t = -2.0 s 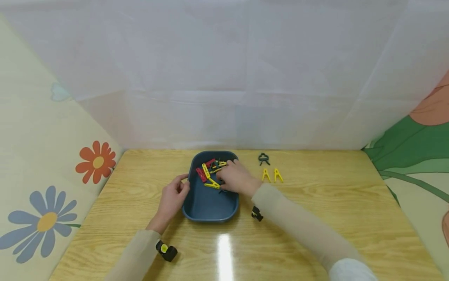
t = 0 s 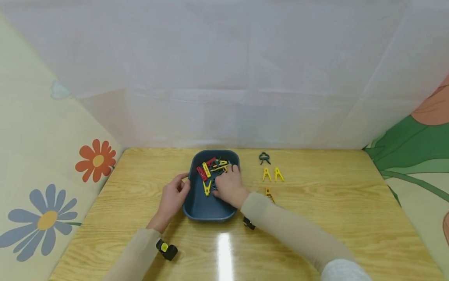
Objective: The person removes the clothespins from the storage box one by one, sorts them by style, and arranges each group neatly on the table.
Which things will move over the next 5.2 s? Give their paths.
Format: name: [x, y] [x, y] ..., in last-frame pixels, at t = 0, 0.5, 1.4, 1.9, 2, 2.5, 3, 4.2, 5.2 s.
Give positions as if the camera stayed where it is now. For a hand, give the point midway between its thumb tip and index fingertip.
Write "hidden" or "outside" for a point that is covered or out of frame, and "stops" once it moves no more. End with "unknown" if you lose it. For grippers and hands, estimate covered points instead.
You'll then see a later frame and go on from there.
dark green clothespin: [215, 184] [212, 182] [256, 150] [280, 147] [281, 148] [279, 157] [278, 157] [277, 158] hidden
right hand: [204, 190] [203, 184] [244, 158] [266, 156] [267, 157] [265, 164] [263, 164] [264, 162] [239, 151]

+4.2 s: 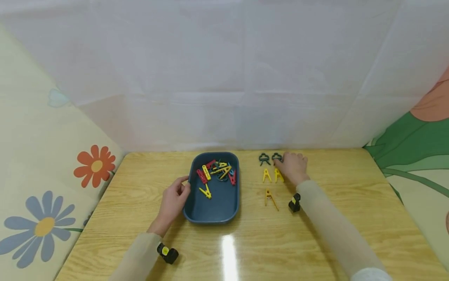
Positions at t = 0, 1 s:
right hand: [264, 163] [239, 153]

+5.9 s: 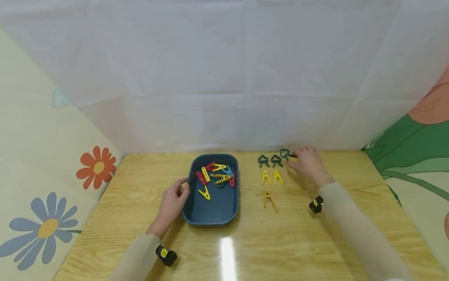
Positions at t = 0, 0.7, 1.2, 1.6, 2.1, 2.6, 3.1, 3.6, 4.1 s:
right hand: [274, 158] [277, 163] [276, 164] [276, 165] [275, 166] [275, 166] [272, 161] [253, 159] [227, 162]

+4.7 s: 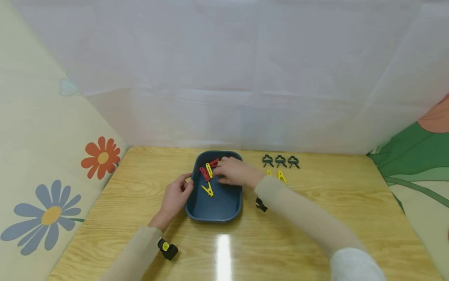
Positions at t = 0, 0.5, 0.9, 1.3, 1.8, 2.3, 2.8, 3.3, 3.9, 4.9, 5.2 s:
yellow clothespin: [208, 190] [208, 190] [207, 192] [208, 193] [208, 193] [209, 189] [225, 177] [256, 169] [287, 171] [292, 177] [291, 177]
right hand: [202, 180] [198, 184] [200, 188] [196, 189] [198, 190] [200, 188] [216, 177] [245, 170] [273, 173] [278, 179] [276, 179]

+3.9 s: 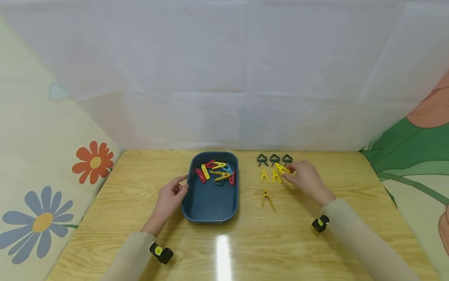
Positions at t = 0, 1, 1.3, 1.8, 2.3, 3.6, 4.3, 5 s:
right hand: [268, 172] [273, 178] [272, 178] [271, 178] [271, 177] [242, 159] [211, 165] [208, 175]

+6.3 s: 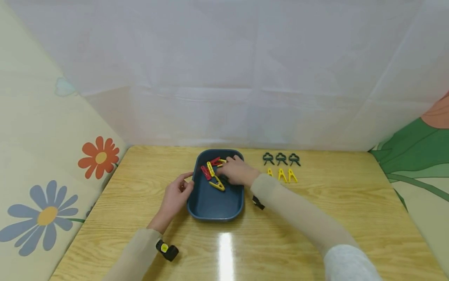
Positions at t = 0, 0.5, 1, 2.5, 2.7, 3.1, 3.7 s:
dark green clothespin: hidden hidden [223, 182] [227, 179] [227, 177] [235, 166] [264, 155]
right hand: [208, 176] [210, 178] [211, 180] [216, 175] [217, 173] [224, 165] [254, 156]

